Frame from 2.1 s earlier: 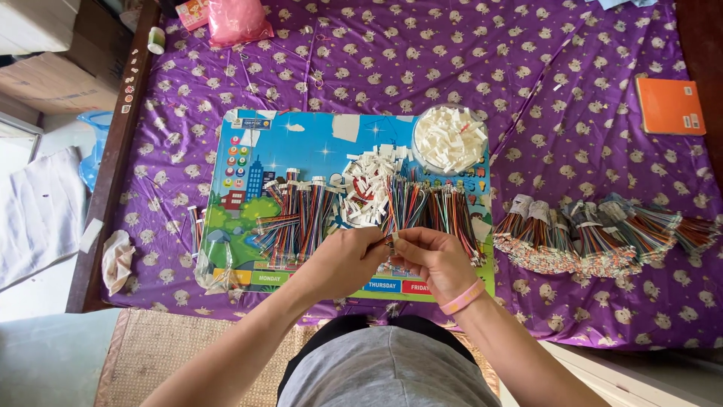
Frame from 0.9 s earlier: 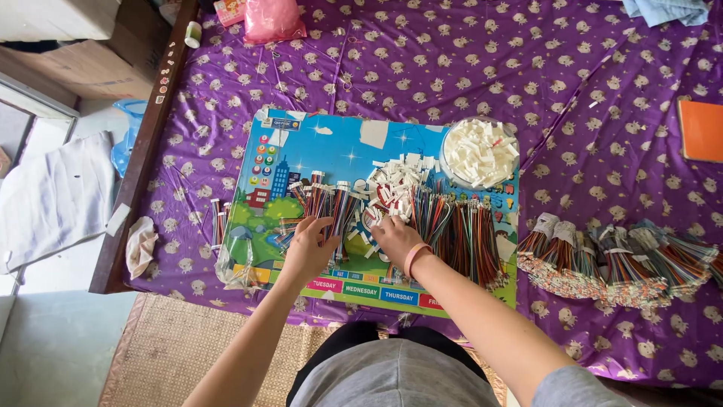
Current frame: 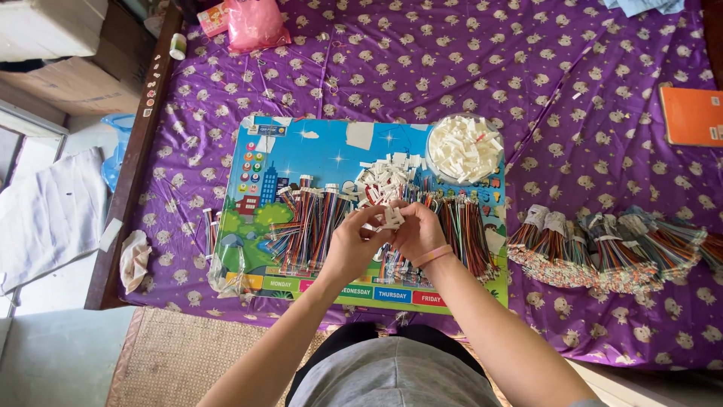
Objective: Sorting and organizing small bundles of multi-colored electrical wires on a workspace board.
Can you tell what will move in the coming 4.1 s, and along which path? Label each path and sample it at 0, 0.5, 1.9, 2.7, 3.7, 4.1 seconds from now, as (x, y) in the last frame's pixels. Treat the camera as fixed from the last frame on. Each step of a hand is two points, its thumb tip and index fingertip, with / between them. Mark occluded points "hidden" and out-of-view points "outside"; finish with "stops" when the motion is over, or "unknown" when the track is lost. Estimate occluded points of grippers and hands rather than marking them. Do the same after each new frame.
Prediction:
multi-colored wire bundle: hidden hidden (437, 212) (399, 218) (381, 272) (381, 274)
handful of white plastic connectors: (392, 218) (476, 232) (458, 288) hidden hidden hidden
left hand: (387, 233)/(383, 209) (362, 255)/(362, 260) (433, 234)/(439, 242) (406, 214)/(418, 221) (418, 234)/(423, 241) (418, 232)/(425, 244)
right hand: (399, 209)/(392, 204) (465, 202)/(452, 204) (433, 260)/(425, 279) (411, 267)/(414, 283) (414, 210)/(408, 223) (412, 210)/(404, 218)

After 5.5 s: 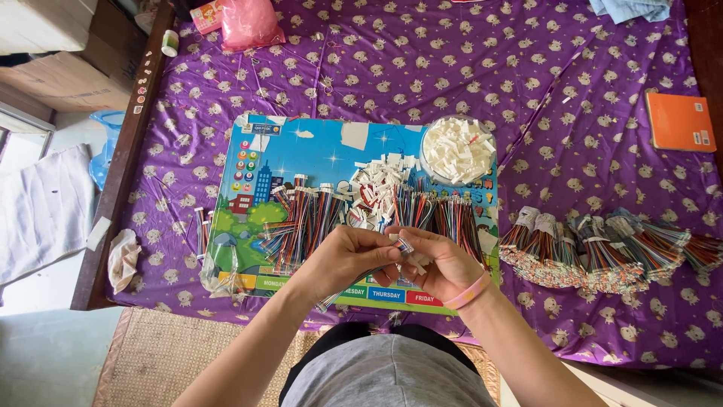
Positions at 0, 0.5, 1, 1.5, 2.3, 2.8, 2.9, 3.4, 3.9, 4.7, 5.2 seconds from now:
multi-colored wire bundle: (361, 274) (340, 269) (341, 268) (342, 268) (342, 266) (340, 261) (341, 264) (340, 269) (344, 263) (319, 233) hidden
handful of white plastic connectors: (416, 262) (434, 264) (437, 262) (440, 261) (439, 261) hidden hidden hidden hidden hidden hidden
left hand: (401, 255)/(405, 262) (386, 257)/(388, 264) (389, 257)/(391, 262) (389, 257)/(393, 263) (389, 256)/(388, 263) (387, 249)/(388, 258) (388, 247)/(389, 258) (381, 253)/(384, 273) (386, 250)/(387, 267) (343, 201)/(347, 204) (368, 208)/(371, 203)
right hand: (405, 238)/(392, 233) (411, 247)/(400, 242) (413, 249)/(402, 243) (415, 248)/(403, 240) (405, 245)/(398, 242) (400, 239)/(395, 236) (397, 238)/(393, 235) (395, 247)/(392, 244) (395, 247)/(391, 244) (453, 211)/(450, 218) (460, 259)/(459, 264)

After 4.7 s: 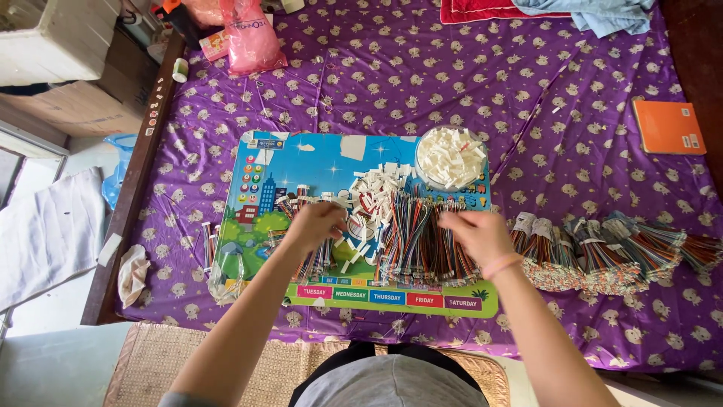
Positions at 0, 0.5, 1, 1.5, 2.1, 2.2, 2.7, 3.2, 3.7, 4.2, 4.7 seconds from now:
multi-colored wire bundle: hidden hidden (406, 200) (394, 186) (376, 190) (376, 190) (392, 251) (383, 259) (382, 258) (378, 254) (377, 254)
left hand: (341, 212)/(346, 215) (365, 219)/(369, 214) (411, 223)/(412, 234) (413, 226)/(417, 233) (395, 216)/(401, 218) (389, 203)/(397, 207) (417, 214)/(420, 218) (409, 221)/(410, 223) (407, 225)/(407, 231) (402, 220)/(402, 225) (402, 223)/(402, 226)
right hand: (445, 218)/(443, 225) (455, 266)/(456, 271) (429, 241)/(410, 251) (406, 237)/(411, 255) (394, 237)/(400, 258) (392, 237)/(397, 259) (410, 193)/(406, 206) (397, 198)/(399, 203) (403, 198)/(399, 202) (410, 198)/(401, 201) (407, 208)/(401, 203)

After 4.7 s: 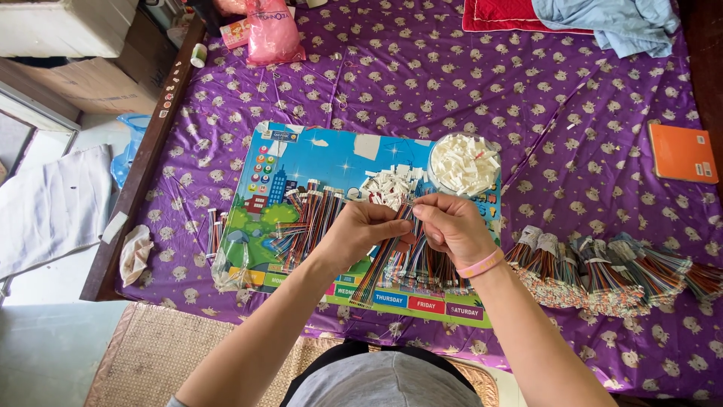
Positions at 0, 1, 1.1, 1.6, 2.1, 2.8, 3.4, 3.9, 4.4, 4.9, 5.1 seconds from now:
multi-colored wire bundle: (383, 253) (381, 252) (376, 258) (376, 259) (370, 252) (355, 246) (351, 245) (352, 245) stops
handful of white plastic connectors: hidden (431, 231) (432, 232) (430, 240) (434, 239) (455, 234) (453, 239) (454, 243) (450, 225) (457, 245) (457, 246)
left hand: (410, 224)/(410, 227) (404, 214)/(407, 225) (409, 222)/(411, 232) (421, 237)/(421, 244) (414, 230)/(416, 238) (410, 237)/(409, 241) stops
right hand: (416, 209)/(410, 204) (429, 218)/(414, 210) (423, 220)/(410, 209) (416, 225)/(407, 217) (418, 228)/(406, 208) (430, 216)/(419, 210) (427, 221)/(415, 214) (421, 222)/(412, 218) (413, 227)/(409, 225) (420, 230)/(416, 227) (421, 226)/(415, 225)

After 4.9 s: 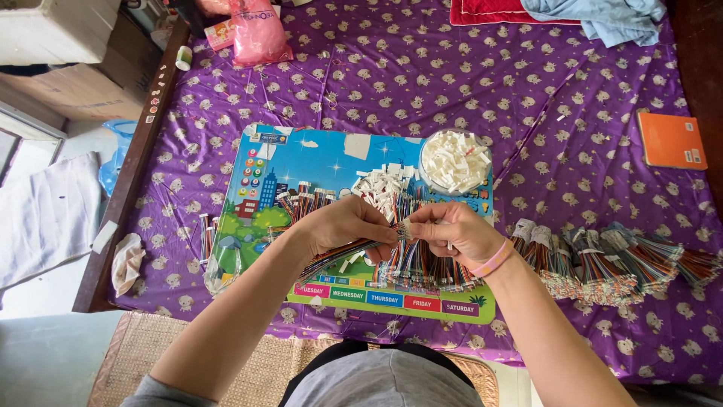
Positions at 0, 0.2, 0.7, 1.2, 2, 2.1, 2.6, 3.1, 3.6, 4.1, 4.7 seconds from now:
multi-colored wire bundle: (348, 250) (349, 251) (348, 249) (348, 250) (349, 259) (351, 262) (357, 252) (357, 255) (360, 254) (356, 247) (364, 239)
handful of white plastic connectors: (450, 244) (449, 245) (450, 248) (449, 250) (436, 236) (433, 240) hidden hidden hidden hidden hidden
left hand: (395, 239)/(395, 244) (396, 238)/(395, 244) (397, 242)/(396, 246) (395, 243)/(395, 246) (396, 248)/(392, 255) (396, 254)/(392, 261) (387, 226)/(391, 234) (392, 227)/(387, 234) (395, 228)/(387, 235) (385, 232)/(387, 245) (389, 235)/(388, 246)
right hand: (412, 230)/(407, 227) (413, 226)/(407, 225) (414, 233)/(406, 226) (413, 231)/(406, 227) (402, 242)/(398, 240) (397, 240)/(392, 239) (412, 230)/(407, 227) (414, 231)/(408, 225) (410, 233)/(405, 228) stops

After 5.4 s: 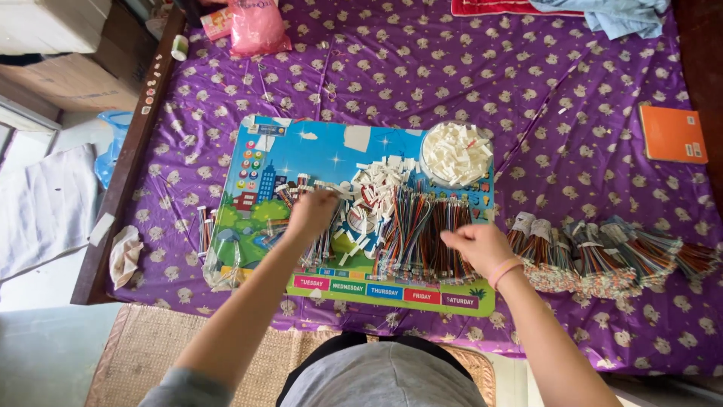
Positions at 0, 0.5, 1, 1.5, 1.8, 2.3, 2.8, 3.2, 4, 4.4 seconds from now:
multi-colored wire bundle: hidden hidden (420, 195) (412, 216) (383, 182) (380, 193) (383, 219) (387, 257) (383, 261) (383, 267)
left hand: (338, 204)/(340, 200) (393, 242)/(392, 241) (417, 231)/(420, 233) (421, 221)/(431, 245) (413, 228)/(420, 221) (390, 191)/(399, 195) (366, 167)/(378, 166) (417, 227)/(413, 237) (413, 226)/(408, 237) (419, 230)/(412, 243)
right hand: (447, 233)/(453, 250) (402, 263)/(409, 273) (424, 239)/(415, 242) (425, 240)/(423, 248) (415, 239)/(412, 243) (409, 244)/(408, 249) (410, 258)/(403, 263) (407, 199)/(404, 214) (415, 200)/(404, 205) (414, 206)/(405, 213)

